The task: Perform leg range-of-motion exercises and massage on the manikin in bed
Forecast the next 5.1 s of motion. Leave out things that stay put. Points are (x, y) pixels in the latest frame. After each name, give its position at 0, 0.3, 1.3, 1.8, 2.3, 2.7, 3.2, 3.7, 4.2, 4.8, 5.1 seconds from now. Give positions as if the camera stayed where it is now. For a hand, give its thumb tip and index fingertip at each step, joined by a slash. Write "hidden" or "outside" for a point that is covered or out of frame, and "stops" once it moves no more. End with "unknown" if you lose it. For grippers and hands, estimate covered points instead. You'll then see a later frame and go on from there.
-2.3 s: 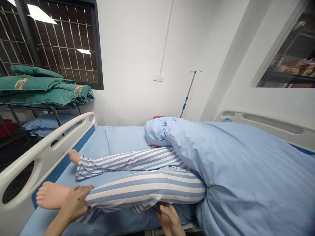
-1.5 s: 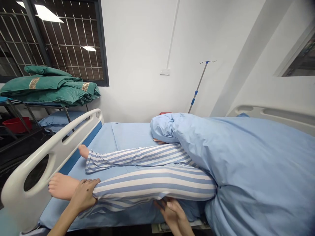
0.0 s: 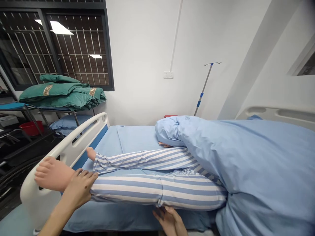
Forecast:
manikin leg in striped pajamas: (145, 188) (143, 194) (163, 179) (150, 190) (145, 193) (146, 194) (146, 191) (145, 196) (145, 199) (142, 199) (139, 198)
left hand: (87, 187)/(99, 177) (87, 192)/(98, 181) (123, 197)/(127, 188) (98, 200)/(106, 188) (93, 197)/(101, 187) (88, 200)/(99, 188) (83, 192)/(96, 181) (86, 199)/(97, 187) (87, 208)/(85, 193) (81, 210)/(83, 208) (81, 210)/(85, 206)
right hand: (167, 207)/(166, 205) (164, 208)/(163, 206) (191, 194)/(187, 193) (169, 209)/(173, 212) (162, 208)/(164, 208) (159, 207)/(162, 208) (156, 206)/(158, 204) (154, 210)/(156, 208) (156, 215)/(154, 215) (93, 186)/(95, 176) (91, 181)/(89, 184)

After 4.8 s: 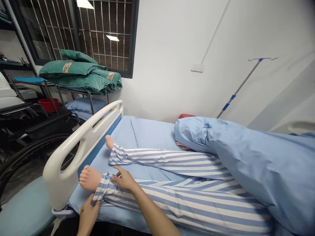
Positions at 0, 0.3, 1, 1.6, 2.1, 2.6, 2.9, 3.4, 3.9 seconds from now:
left hand: (98, 199)/(99, 196) (98, 199)/(101, 195) (94, 193)/(98, 195) (95, 195)/(99, 195) stops
right hand: (112, 179)/(113, 167) (108, 172)/(106, 174) (108, 161)/(105, 162) (104, 190)/(107, 172) (100, 193)/(107, 173) (101, 194)/(107, 176) (102, 193)/(106, 176) stops

